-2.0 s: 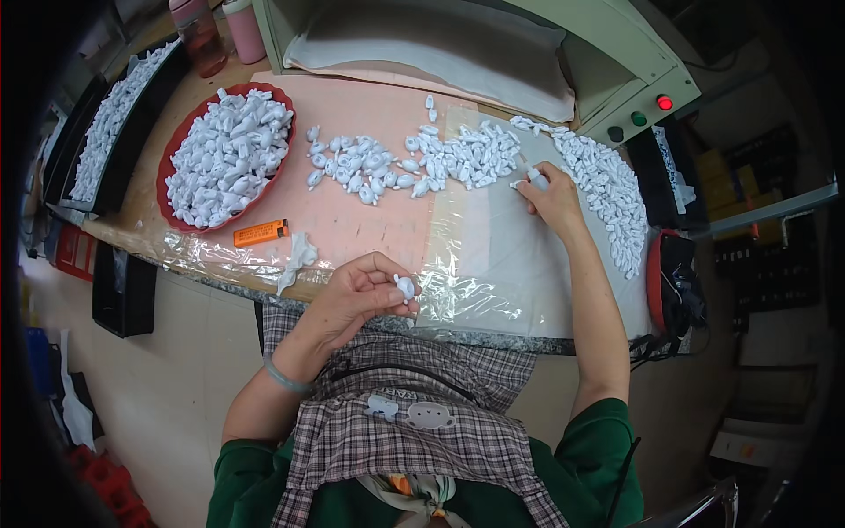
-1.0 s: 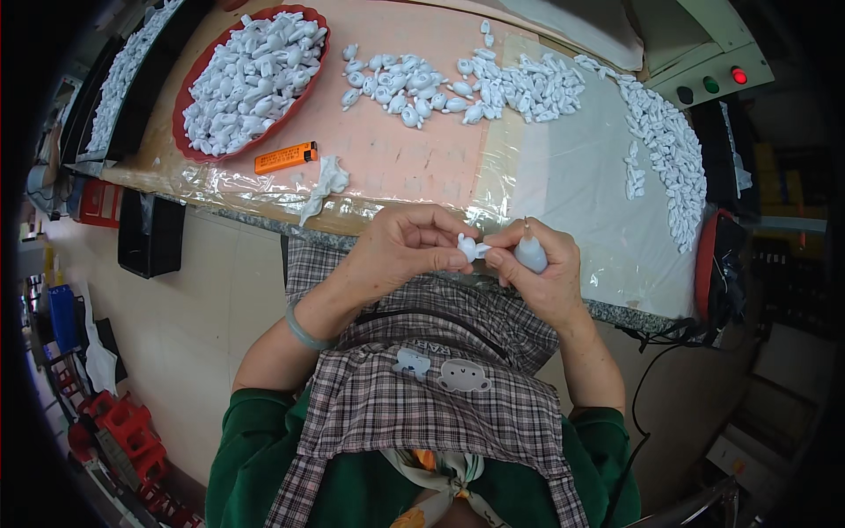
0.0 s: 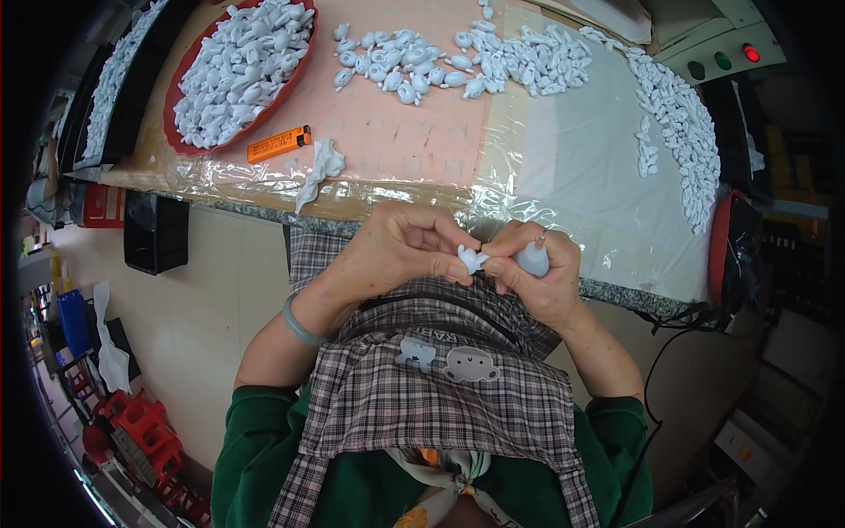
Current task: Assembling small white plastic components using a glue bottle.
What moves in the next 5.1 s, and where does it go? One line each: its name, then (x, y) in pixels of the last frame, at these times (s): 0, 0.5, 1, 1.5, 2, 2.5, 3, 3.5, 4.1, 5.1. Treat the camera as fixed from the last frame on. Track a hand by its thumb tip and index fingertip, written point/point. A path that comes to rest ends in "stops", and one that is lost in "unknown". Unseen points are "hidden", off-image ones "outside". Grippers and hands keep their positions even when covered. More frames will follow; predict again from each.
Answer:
translucent glue bottle: (533, 259) (535, 259) (532, 270) (542, 253) (550, 232) (552, 225) (548, 223) (548, 223) (542, 221) (546, 216)
rounded white plastic body: (469, 259) (470, 255) (468, 254) (465, 234) (441, 199) hidden hidden hidden hidden hidden
small white plastic insert: (482, 260) (485, 258) (482, 258) (485, 237) (462, 195) hidden hidden hidden hidden hidden
rounded white plastic body: (407, 92) (407, 92) (407, 92) (407, 92) (407, 92) (407, 92) (407, 92) (407, 92) (407, 92) (411, 137)
left hand: (463, 271)/(472, 246) (467, 268)/(478, 244) (465, 267)/(478, 241) (462, 249)/(472, 223) (426, 193)/(450, 173) (230, 38)/(226, 19) (274, 17)/(281, 7) (237, 44)/(238, 28) (257, 93)/(262, 67) (414, 151)/(422, 130)
right hand: (487, 260)/(489, 252) (491, 259)/(492, 252) (486, 266)/(494, 254) (496, 246)/(503, 223) (515, 221)/(518, 210) (519, 212)/(524, 206) (516, 211)/(520, 206) (516, 210)/(519, 205) (512, 210)/(517, 203) (512, 211)/(521, 191)

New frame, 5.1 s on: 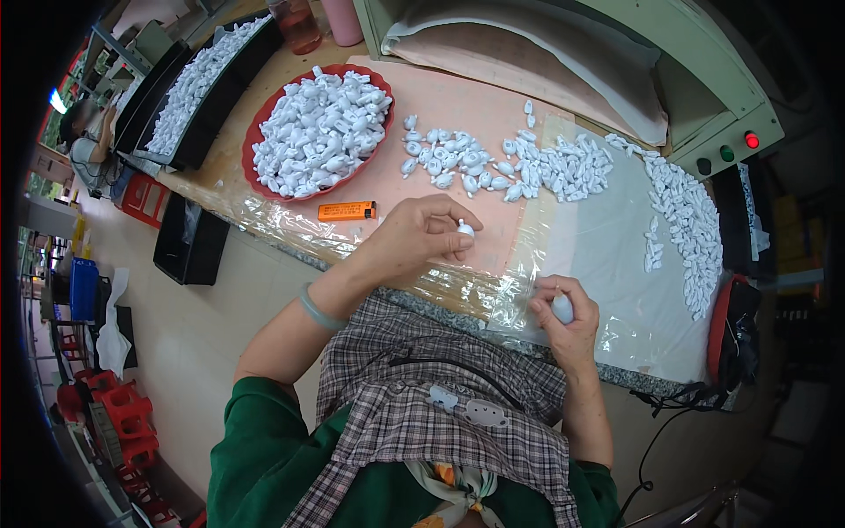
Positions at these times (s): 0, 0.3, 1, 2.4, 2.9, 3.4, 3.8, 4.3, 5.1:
translucent glue bottle: (562, 308) (577, 306) (580, 315) (573, 334) (567, 338) (593, 287) (577, 229) (546, 205) (567, 287)
rounded white plastic body: (465, 231) (491, 265) (499, 306) (500, 313) (494, 302) (484, 288) (487, 287) stops
left hand: (465, 244)/(474, 226) (484, 267)/(503, 251) (491, 309)/(507, 295) (491, 313)/(503, 304) (487, 305)/(496, 294) (479, 294)/(484, 282) (481, 293)/(486, 280) (482, 294)/(486, 282) (485, 296)/(492, 283)
right hand: (536, 301)/(545, 286) (569, 305)/(580, 283) (583, 317)/(595, 281) (575, 348)/(595, 307) (562, 354)/(586, 316) (584, 291)/(597, 265) (556, 227)/(560, 211) (535, 209)/(535, 192) (530, 289)/(528, 279)

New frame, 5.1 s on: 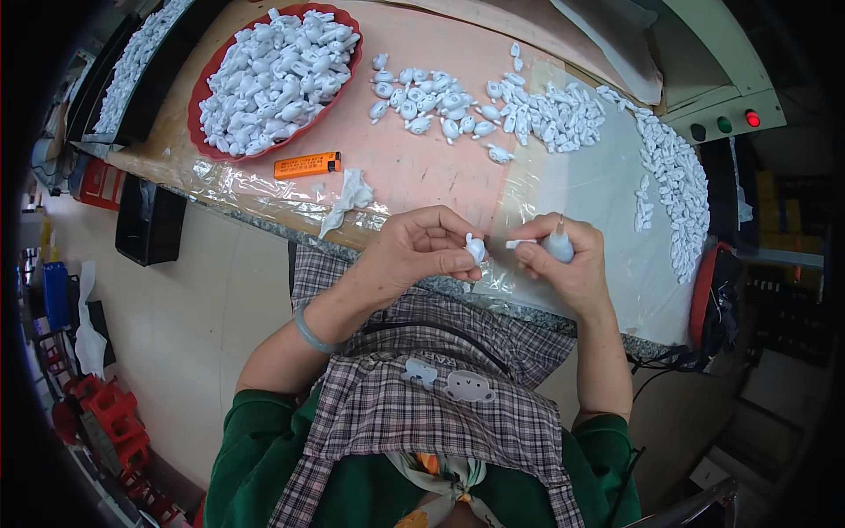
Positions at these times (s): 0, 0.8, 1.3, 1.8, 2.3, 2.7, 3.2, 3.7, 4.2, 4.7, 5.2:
translucent glue bottle: (560, 244) (535, 311) (530, 336) (528, 335) (530, 296) (553, 285) (545, 280) (557, 278) (577, 269) (589, 282) (590, 291)
rounded white plastic body: (475, 248) (481, 294) (479, 314) (478, 313) (468, 284) (318, 98) hidden hidden hidden hidden hidden
small white plastic insert: (518, 244) (493, 295) (489, 316) (488, 316) (488, 288) (338, 97) hidden hidden hidden hidden hidden
rounded white plastic body: (500, 154) (500, 154) (500, 154) (500, 154) (500, 154) (500, 154) (500, 154) (509, 168) (495, 235) (494, 260) (494, 265)
left hand: (468, 256)/(475, 239) (475, 302)/(481, 280) (472, 324)/(481, 302) (472, 324)/(481, 303) (465, 298)/(468, 275) (317, 119)/(309, 89) (450, 145)/(463, 129) (499, 172)/(510, 153) (487, 237)/(500, 215) (484, 263)/(501, 241) (482, 270)/(501, 245)
right hand: (517, 246)/(516, 235) (493, 305)/(506, 295) (487, 324)/(498, 316) (486, 324)/(497, 317) (487, 300)/(501, 265) (520, 279)/(530, 249) (513, 275)/(524, 246) (518, 275)/(534, 246) (557, 275)/(579, 242) (570, 294)/(600, 253) (595, 306)/(612, 255)

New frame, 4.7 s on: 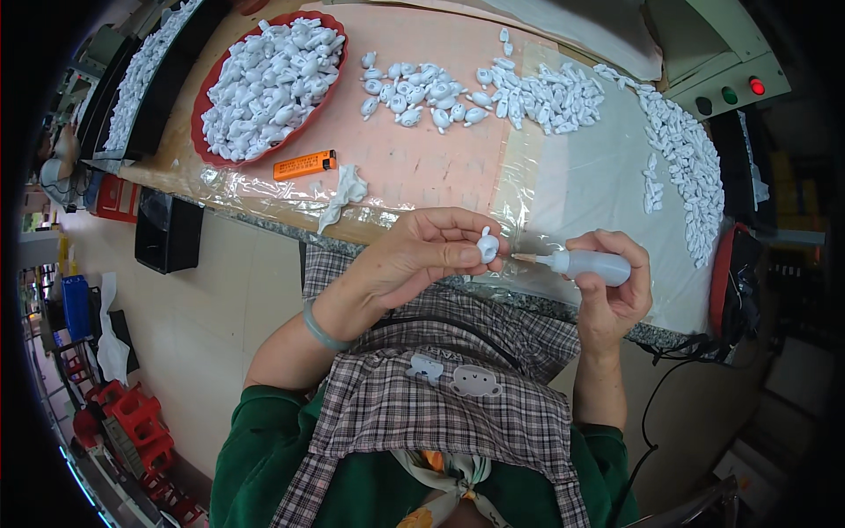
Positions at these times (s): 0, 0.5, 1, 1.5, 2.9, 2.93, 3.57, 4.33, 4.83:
translucent glue bottle: (589, 265) (589, 274) (582, 273) (581, 276) (592, 216) (589, 209) (563, 121) (559, 253) (551, 273)
rounded white plastic body: (487, 246) (488, 251) (489, 251) (491, 256) (472, 231) (471, 231) (473, 229) (484, 243) (485, 270)
small white plastic insert: hidden hidden hidden hidden hidden hidden hidden (505, 249) (498, 275)
left hand: (476, 249)/(496, 226) (476, 256)/(497, 231) (478, 254)/(498, 234) (482, 259)/(501, 241) (468, 238)/(468, 223) (468, 238)/(469, 222) (469, 238)/(470, 221) (480, 253)/(489, 231) (482, 282)/(487, 258)
right hand: (568, 279)/(601, 234) (593, 289)/(612, 234) (588, 289)/(604, 239) (588, 290)/(601, 248) (573, 219)/(588, 196) (570, 215)/(585, 192) (546, 120)/(558, 110) (515, 250)/(517, 241) (503, 281)/(514, 271)

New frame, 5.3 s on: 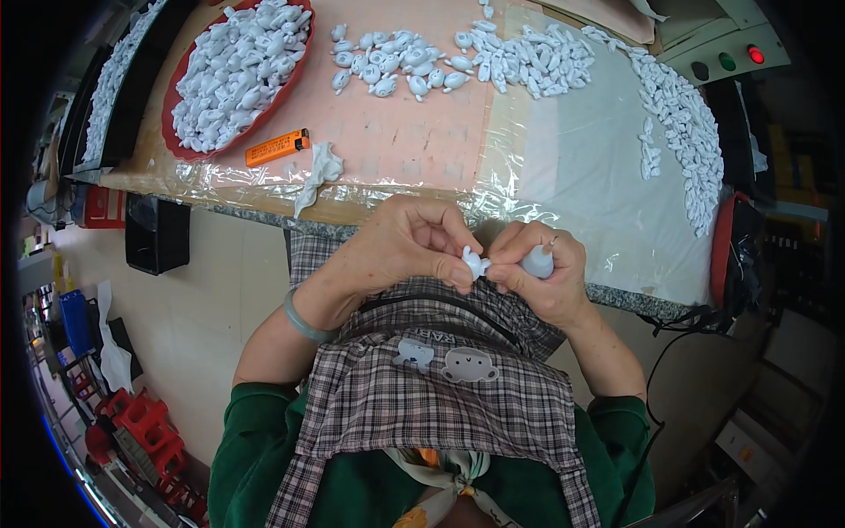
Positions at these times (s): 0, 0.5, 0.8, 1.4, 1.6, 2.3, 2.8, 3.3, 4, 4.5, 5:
translucent glue bottle: (537, 261) (537, 265) (536, 267) (556, 237) (555, 235) (543, 237) (557, 227) (585, 210) (587, 226) (584, 237) (578, 237)
rounded white plastic body: (473, 263) (471, 265) (469, 249) (392, 169) (246, 75) hidden hidden hidden hidden hidden hidden
small white plastic insert: (485, 265) (484, 257) (484, 252) (415, 171) (263, 68) hidden hidden hidden hidden hidden hidden
rounded white plastic body: (341, 81) (341, 81) (341, 81) (341, 81) (341, 81) (377, 114) (410, 147) (458, 196) (467, 216) (469, 221) (470, 225)
left hand: (468, 277)/(471, 251) (464, 282)/(469, 255) (467, 268)/(473, 240) (383, 184)/(384, 154) (256, 94)/(248, 66) (341, 88)/(343, 71) (402, 155)/(416, 127) (443, 196)/(475, 172) (452, 221)/(475, 202) (452, 226)/(477, 206) (453, 229)/(480, 206)

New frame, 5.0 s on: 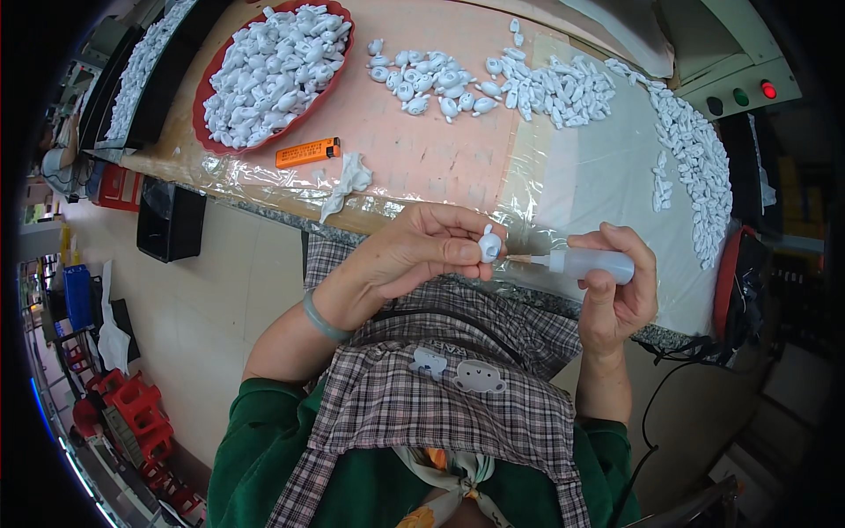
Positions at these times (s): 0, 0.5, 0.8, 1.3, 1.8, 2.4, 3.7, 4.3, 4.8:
translucent glue bottle: (590, 264) (586, 266) (585, 269) (578, 276) (577, 271) (577, 273) (589, 130) (575, 149) (588, 198)
rounded white plastic body: (490, 246) (491, 248) (491, 254) (481, 240) (481, 236) (483, 236) (485, 227) stops
small white plastic insert: hidden hidden hidden hidden hidden hidden hidden (552, 150) (549, 192)
left hand: (474, 248)/(500, 229) (478, 252)/(500, 236) (480, 257)/(498, 238) (475, 247)/(484, 228) (477, 245)/(484, 222) (475, 242)/(489, 222) (474, 231)/(489, 215) stops
right hand: (594, 277)/(610, 219) (586, 278)/(603, 227) (583, 281)/(603, 232) (566, 293)/(597, 247) (559, 279)/(593, 243) (563, 285)/(593, 242) (569, 132)/(580, 121) (561, 148)/(559, 133) (550, 197)/(545, 186)

